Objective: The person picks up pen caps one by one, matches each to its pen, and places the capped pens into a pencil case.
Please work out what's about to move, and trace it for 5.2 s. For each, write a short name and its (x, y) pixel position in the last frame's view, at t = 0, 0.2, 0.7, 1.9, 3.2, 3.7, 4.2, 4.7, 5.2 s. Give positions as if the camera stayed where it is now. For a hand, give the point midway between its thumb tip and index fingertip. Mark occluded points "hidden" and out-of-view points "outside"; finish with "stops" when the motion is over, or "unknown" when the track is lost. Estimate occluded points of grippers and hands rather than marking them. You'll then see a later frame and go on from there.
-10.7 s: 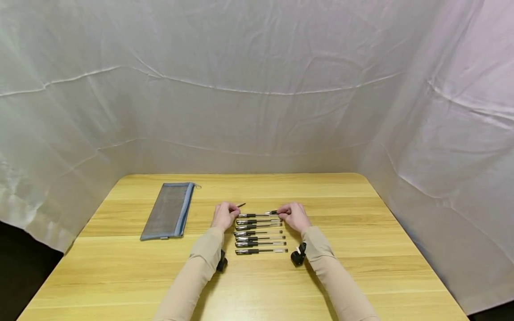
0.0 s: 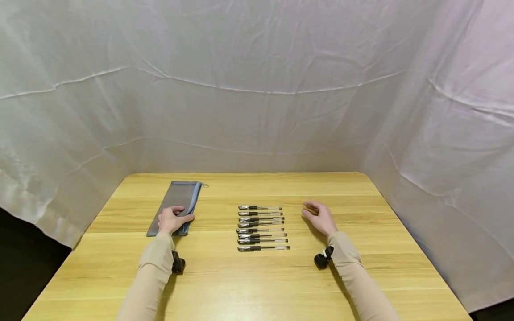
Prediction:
blue mesh pencil case: (175, 208) (182, 208) (196, 215) (207, 223) stops
black gel pen: (263, 248) (263, 248) (263, 248) (263, 248) (263, 248) (264, 245) (266, 227) (268, 222) (266, 219)
left hand: (190, 213) (195, 213) (208, 222) (214, 230) (215, 230) (214, 229) stops
right hand: (305, 206) (305, 207) (302, 212) (280, 249) (279, 250) (279, 249) (280, 241) (275, 236) (267, 228)

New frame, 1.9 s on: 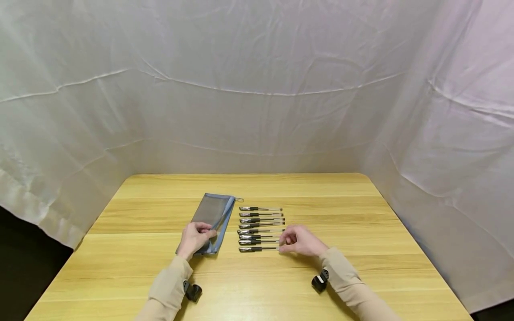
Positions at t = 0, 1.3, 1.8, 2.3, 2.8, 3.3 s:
black gel pen: (264, 249) (264, 248) (265, 245) (267, 228) (269, 222) (267, 220)
right hand: (281, 249) (280, 251) (280, 249) (281, 242) (276, 237) (268, 229)

